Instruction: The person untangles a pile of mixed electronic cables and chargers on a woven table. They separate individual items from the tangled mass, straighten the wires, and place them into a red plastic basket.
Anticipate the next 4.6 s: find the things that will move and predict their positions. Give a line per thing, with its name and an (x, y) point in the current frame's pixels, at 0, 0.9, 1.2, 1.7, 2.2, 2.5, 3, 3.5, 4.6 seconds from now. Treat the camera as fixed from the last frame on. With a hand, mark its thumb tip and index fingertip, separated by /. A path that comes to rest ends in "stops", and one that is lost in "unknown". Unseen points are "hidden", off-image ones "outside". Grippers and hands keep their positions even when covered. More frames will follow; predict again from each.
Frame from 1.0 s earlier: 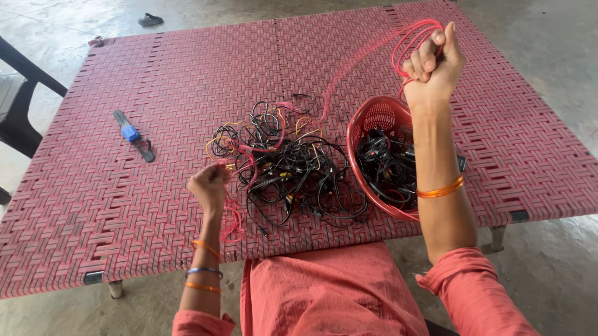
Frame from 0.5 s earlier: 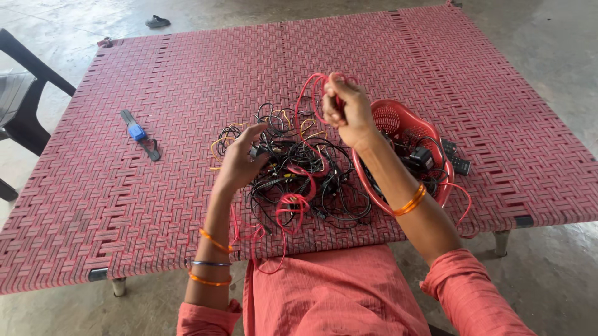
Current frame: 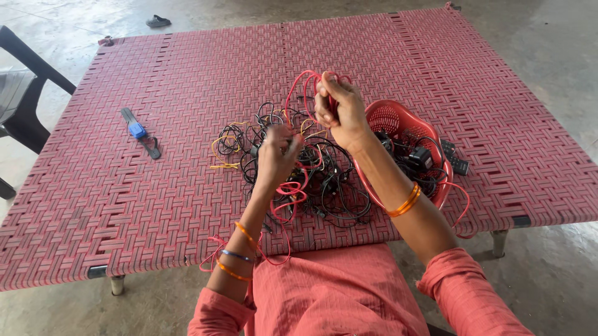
red cable: (311, 95) (295, 111) (294, 120) (297, 138) (299, 117) (319, 96) (308, 101) (296, 128) (307, 96)
left hand: (301, 142)/(290, 130) (313, 165)/(307, 168) (308, 179)/(311, 177) (263, 128)/(264, 137) (282, 131)/(291, 150) (302, 153)/(305, 159) (293, 135)/(287, 144) (285, 105)/(273, 109) (310, 140)/(298, 145)
right hand: (330, 74)/(325, 94) (279, 130)/(293, 128) (282, 146)/(300, 140) (301, 136)/(308, 153) (316, 112)/(308, 120) (322, 89)/(315, 88) (298, 108)/(299, 107) (303, 110)/(293, 135) (294, 89)/(292, 93)

